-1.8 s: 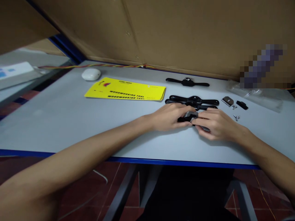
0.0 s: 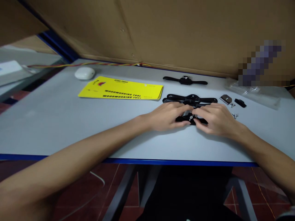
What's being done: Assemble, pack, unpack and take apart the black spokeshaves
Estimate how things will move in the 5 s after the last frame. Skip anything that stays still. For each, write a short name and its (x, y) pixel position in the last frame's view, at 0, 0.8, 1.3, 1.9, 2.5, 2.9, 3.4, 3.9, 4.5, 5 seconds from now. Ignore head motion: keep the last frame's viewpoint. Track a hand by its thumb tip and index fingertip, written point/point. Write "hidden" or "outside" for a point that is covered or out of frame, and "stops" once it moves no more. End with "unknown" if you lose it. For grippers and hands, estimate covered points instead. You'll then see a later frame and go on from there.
left hand: (189, 121)/(191, 112) (189, 122)/(192, 112) (190, 122)/(193, 111) (188, 122)/(192, 112) (188, 122)/(192, 112) (188, 122)/(190, 114) (189, 122)/(190, 113) (186, 121)/(192, 111) (187, 122)/(192, 110) (187, 123)/(184, 117)
right hand: (197, 118)/(193, 118) (195, 120)/(187, 118) (193, 119)/(196, 124) (192, 118)/(193, 121) (193, 120)/(189, 117) (191, 117)/(194, 119) (191, 116)/(193, 117) (197, 112)/(195, 115) (195, 118)/(193, 118) (195, 119)/(190, 118)

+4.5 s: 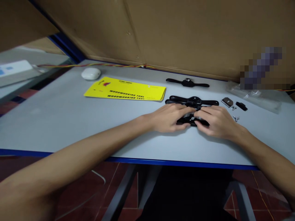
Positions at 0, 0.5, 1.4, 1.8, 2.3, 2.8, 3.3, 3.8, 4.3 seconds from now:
left hand: (189, 124)/(194, 112) (189, 124)/(186, 119) (189, 124)/(186, 118) (189, 124)/(186, 119) (190, 124)/(185, 120) (189, 124)/(185, 119) (189, 123)/(193, 112) stops
right hand: (197, 120)/(194, 119) (197, 121)/(191, 119) (197, 121)/(191, 113) (197, 120)/(191, 113) (196, 120)/(193, 116) (196, 120)/(192, 115) (192, 119)/(194, 117) (193, 118)/(193, 121) (193, 118)/(194, 122)

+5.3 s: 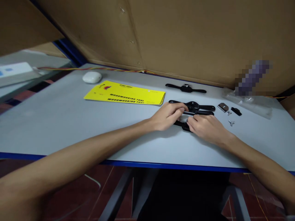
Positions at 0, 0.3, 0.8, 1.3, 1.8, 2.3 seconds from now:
black spokeshave: (186, 126) (187, 124) (188, 122) (189, 120) (197, 100) (199, 97)
left hand: (183, 108)/(188, 113) (182, 108)/(185, 112) (183, 114)/(183, 118) (182, 108)/(186, 108) (173, 93)/(176, 93) (185, 115)/(190, 108)
right hand: (191, 122)/(193, 125) (195, 120)/(194, 124) (189, 119)/(196, 122) (190, 116)/(194, 121) (197, 94)/(198, 102) (195, 98)/(198, 94)

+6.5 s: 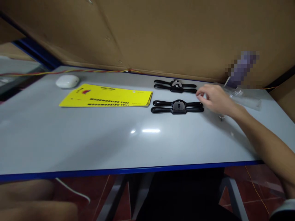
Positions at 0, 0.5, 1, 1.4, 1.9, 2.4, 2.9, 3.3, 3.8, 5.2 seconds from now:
black spokeshave: (179, 110) (179, 110) (179, 110) (179, 109) (181, 110) (182, 117) stops
slotted steel blade: (179, 106) (179, 106) (179, 106) (179, 105) (180, 107) (181, 113) (182, 114) (182, 114) (179, 112) hidden
black cap iron: hidden hidden hidden hidden hidden (223, 103) (226, 108) (226, 106) (182, 114) (184, 115)
small silver screws: hidden (219, 108) (219, 106) (216, 102) (198, 109) (194, 128) (194, 128) (194, 128) (194, 128) (185, 111)
right hand: (198, 97)/(195, 98) (228, 108)/(228, 109) (217, 108)/(220, 111) (212, 102)/(213, 105) (198, 108)/(198, 111) (215, 99)/(213, 101) (222, 104)/(226, 108) (221, 108)/(231, 108) (181, 117)/(183, 117) (186, 108)/(186, 113)

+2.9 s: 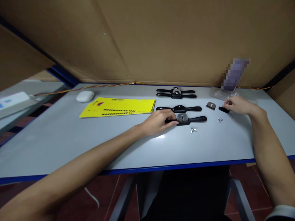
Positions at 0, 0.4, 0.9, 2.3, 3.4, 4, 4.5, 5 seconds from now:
black cap iron: (224, 110) (223, 108) (182, 118) (184, 118) (182, 119) stops
small silver screws: (193, 130) (193, 130) (193, 130) (184, 115) (183, 116) stops
left hand: (176, 122)/(173, 122) (176, 121)/(172, 117) (176, 122)/(178, 114) (182, 121)/(181, 116) (181, 120)/(182, 115) (182, 120)/(181, 115) stops
right hand: (220, 106)/(224, 109) (220, 110)/(229, 109) (182, 121)/(184, 120) (185, 112)/(186, 116) (183, 116)/(185, 119) (183, 119)/(186, 124) (184, 121)/(184, 119) (183, 120)/(181, 119)

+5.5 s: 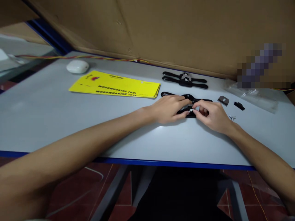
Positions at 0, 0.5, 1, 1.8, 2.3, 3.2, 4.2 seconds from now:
right hand: (194, 111)/(193, 111) (195, 110)/(195, 115) (192, 113)/(189, 113) (193, 114)/(186, 111) (195, 115)/(194, 117) (194, 116)/(185, 115) (195, 111)/(192, 115)

